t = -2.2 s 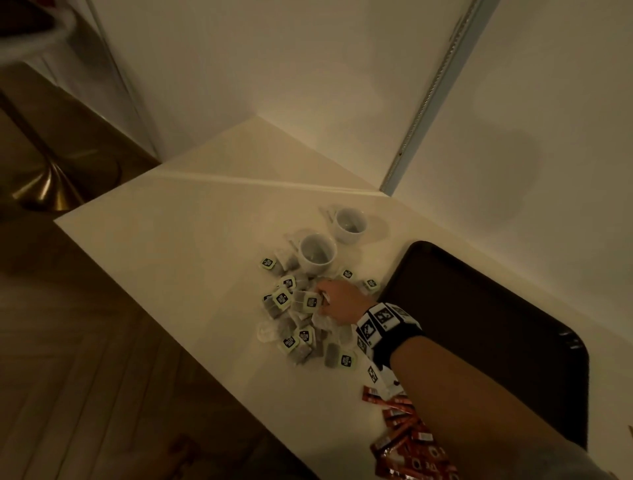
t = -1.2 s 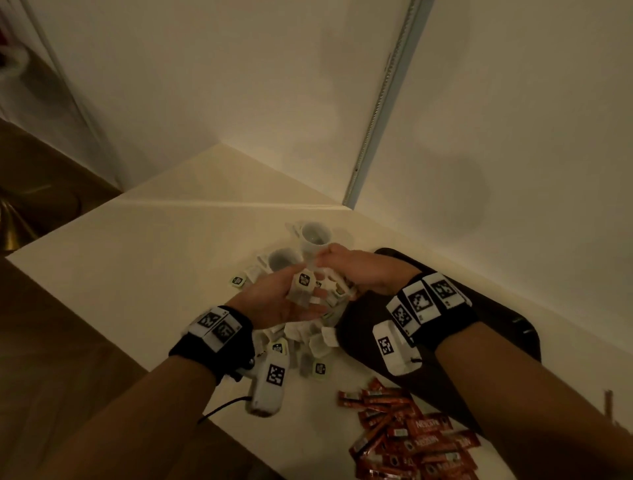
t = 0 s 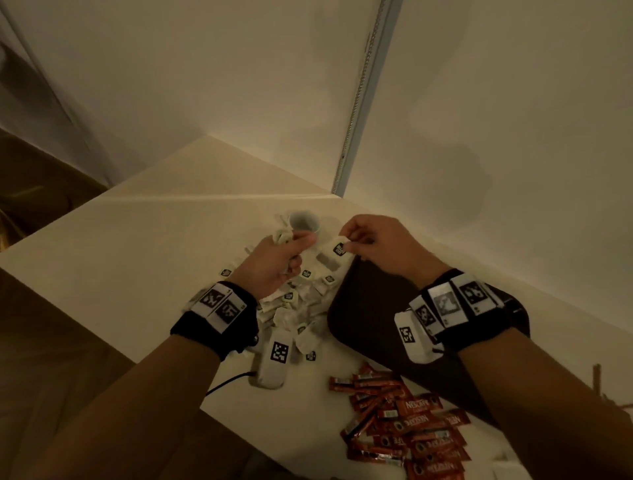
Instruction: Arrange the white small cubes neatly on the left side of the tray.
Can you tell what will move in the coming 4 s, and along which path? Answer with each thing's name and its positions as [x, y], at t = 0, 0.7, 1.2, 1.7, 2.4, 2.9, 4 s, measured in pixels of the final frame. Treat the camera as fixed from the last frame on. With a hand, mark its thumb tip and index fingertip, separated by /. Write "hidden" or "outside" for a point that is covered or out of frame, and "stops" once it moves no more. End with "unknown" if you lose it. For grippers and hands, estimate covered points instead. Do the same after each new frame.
white tea bag: [332, 255] [395, 249] [385, 256] [374, 249] [378, 244] stops
white tea bag: hidden [373, 245] [335, 231] [344, 215] [353, 220] [363, 202] [392, 255]
white tea bag: hidden [372, 241] [352, 212] [339, 193] [339, 207] [352, 191] [351, 205]
left hand: [316, 241]/[315, 237] [404, 264]/[400, 254] [349, 214]/[350, 217] [350, 198]/[366, 200] [351, 217]/[355, 218] [375, 202]/[372, 201] [352, 205]/[355, 207]
right hand: [344, 246]/[341, 239] [395, 234]/[392, 226] [396, 246]/[393, 244] [380, 240]/[379, 240] [375, 205]/[371, 214] [363, 187]/[362, 187] [400, 248]/[400, 248]

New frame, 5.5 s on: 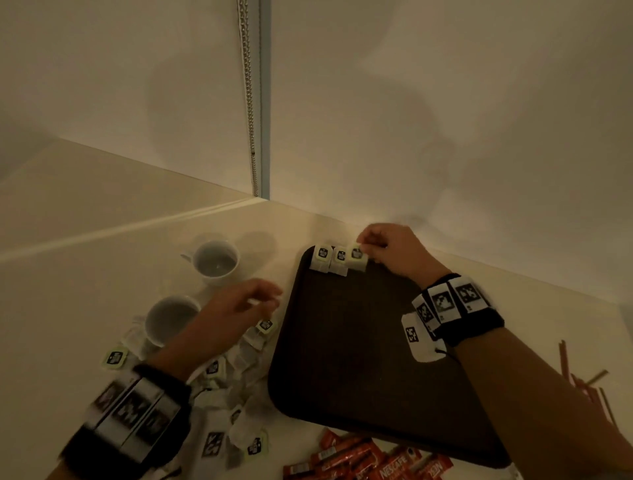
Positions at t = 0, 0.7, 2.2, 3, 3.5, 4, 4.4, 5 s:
white tea bag: hidden hidden hidden hidden hidden [200, 377] [177, 385] [212, 361]
white tea bag: hidden hidden hidden hidden [142, 358] [127, 344] [204, 305] [217, 280]
white tea bag: hidden hidden hidden hidden hidden [103, 340] [182, 303] [196, 279]
left hand: [278, 301]/[285, 295] [147, 475]/[152, 463] [175, 387]/[181, 383] [206, 397]/[190, 356] [159, 366]/[174, 356] [173, 353]/[161, 351] [229, 297]/[231, 308] [277, 291]/[261, 281]
right hand: [361, 247]/[358, 244] [364, 255]/[364, 253] [230, 339]/[233, 323] [217, 361]/[216, 342] [227, 359]/[227, 330] [223, 348]/[227, 324] [226, 315]/[225, 291] [264, 252]/[258, 248]

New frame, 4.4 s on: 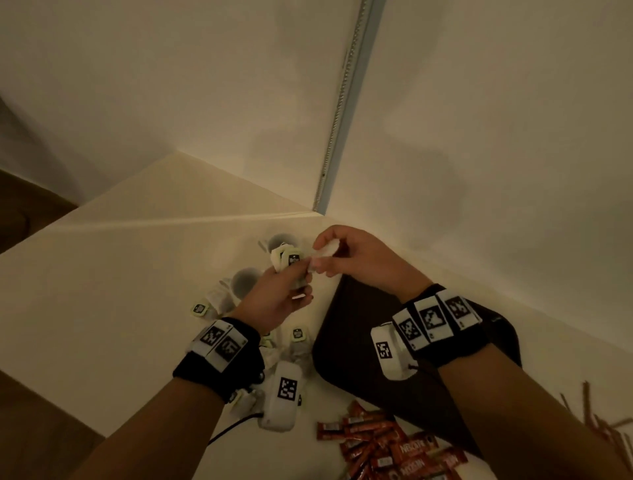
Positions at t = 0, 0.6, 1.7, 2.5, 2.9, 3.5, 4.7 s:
white tea bag: [325, 251] [345, 236] [360, 279] [360, 272] stops
white tea bag: [293, 261] [316, 235] [312, 248] [325, 250] [341, 233] [363, 233] [375, 278]
white tea bag: [279, 257] [306, 231] [304, 233] [314, 236] [321, 225] [323, 239] [340, 244]
left hand: [310, 260]/[311, 266] [350, 253]/[347, 237] [319, 247]/[324, 247] [331, 252]/[331, 250] [338, 226]/[341, 233] [331, 237]/[329, 241] [337, 252]/[343, 250]
right hand: [313, 264]/[314, 249] [348, 223]/[344, 220] [365, 271]/[366, 269] [362, 249]/[363, 250] [344, 222]/[341, 219] [369, 225]/[368, 220] [340, 239]/[337, 236]

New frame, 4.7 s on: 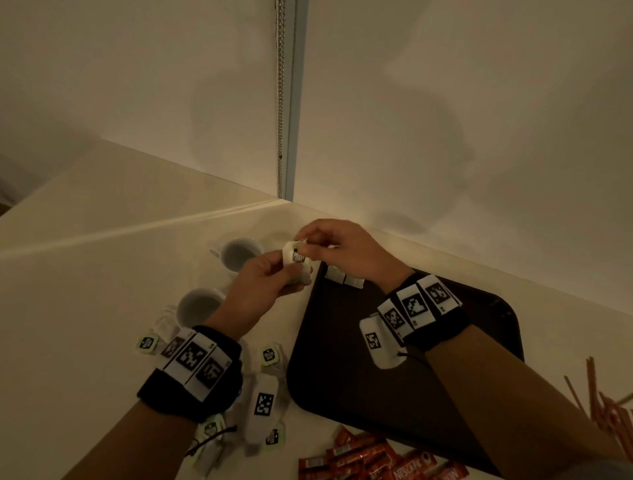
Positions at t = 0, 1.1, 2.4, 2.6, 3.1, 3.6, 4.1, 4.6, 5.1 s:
white tea bag: [298, 260] [380, 295] [372, 287] stops
white tea bag: hidden hidden hidden hidden hidden [253, 348] [257, 320] [262, 311] [265, 306]
white tea bag: hidden hidden hidden hidden hidden hidden [230, 328] [218, 314] [209, 303]
white tea bag: hidden hidden hidden hidden hidden hidden [222, 332] [208, 320] [195, 309]
left hand: [299, 263]/[308, 258] [217, 377]/[226, 361] [189, 439]/[193, 430] [190, 431]/[190, 422] [191, 320]/[256, 322] [229, 312]/[247, 325] [267, 328]/[264, 326] [255, 314]/[255, 290] [246, 296]/[254, 293]
right hand: [300, 247]/[298, 243] [383, 286]/[381, 280] [237, 414]/[229, 374] [225, 408]/[235, 388] [196, 390]/[209, 337] [251, 353]/[242, 349] [269, 325]/[264, 319] [277, 296]/[275, 290] [283, 291]/[270, 276]

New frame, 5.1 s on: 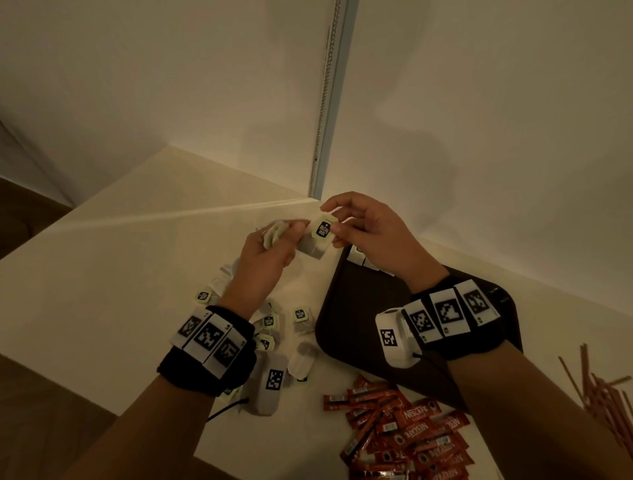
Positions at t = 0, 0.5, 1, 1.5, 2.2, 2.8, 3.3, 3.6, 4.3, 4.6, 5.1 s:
white tea bag: [318, 235] [329, 233] [346, 227] [357, 267] [354, 258] stops
white tea bag: [279, 234] [296, 238] [314, 238] [310, 248] [326, 234] [337, 222] [371, 273] [370, 268] stops
white tea bag: [269, 237] [291, 238] [309, 236] [297, 228] [301, 221] [314, 219] [321, 236] [321, 238] [337, 219] [346, 219] [353, 215]
left hand: [304, 230]/[309, 230] [321, 239]/[319, 231] [332, 238]/[336, 232] [309, 246]/[319, 243] [318, 225]/[324, 226] [338, 228]/[337, 229] [317, 240]/[327, 235] [316, 240]/[326, 236] [334, 224]/[339, 226] [338, 223]/[347, 219] [353, 233]/[355, 225]
right hand: [331, 227]/[324, 213] [339, 216]/[332, 214] [358, 215]/[352, 213] [360, 255]/[361, 255] [335, 226]/[325, 211] [339, 209]/[337, 206] [376, 265]/[374, 262] [376, 258]/[376, 257] [335, 220]/[329, 213] [352, 220]/[344, 218] [355, 213]/[349, 204]

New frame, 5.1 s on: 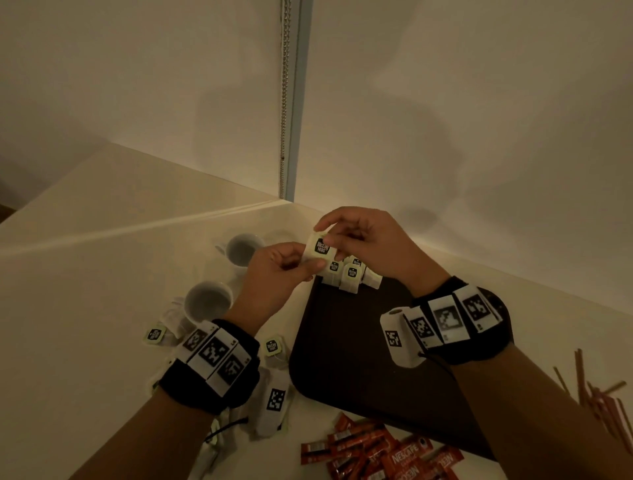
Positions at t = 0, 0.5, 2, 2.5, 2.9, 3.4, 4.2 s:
white tea bag: [319, 251] [378, 285] [365, 294] stops
white tea bag: [274, 349] hidden [267, 373] [265, 359] [218, 402] [161, 406] [191, 348]
white tea bag: hidden [279, 405] hidden [232, 400] [225, 401] [180, 409] hidden
white tea bag: hidden hidden hidden [247, 452] [247, 452] [257, 432] [265, 424]
left hand: [324, 263]/[325, 253] [279, 349]/[286, 332] [276, 417]/[271, 382] [258, 395]/[253, 401] [225, 335]/[267, 345] [176, 333]/[196, 359] [232, 310]/[225, 328]
right hand: [324, 239]/[316, 228] [383, 277]/[379, 272] [269, 353]/[269, 345] [274, 343]/[276, 323] [235, 405]/[243, 364] [261, 438]/[263, 407] [281, 392]/[275, 379]

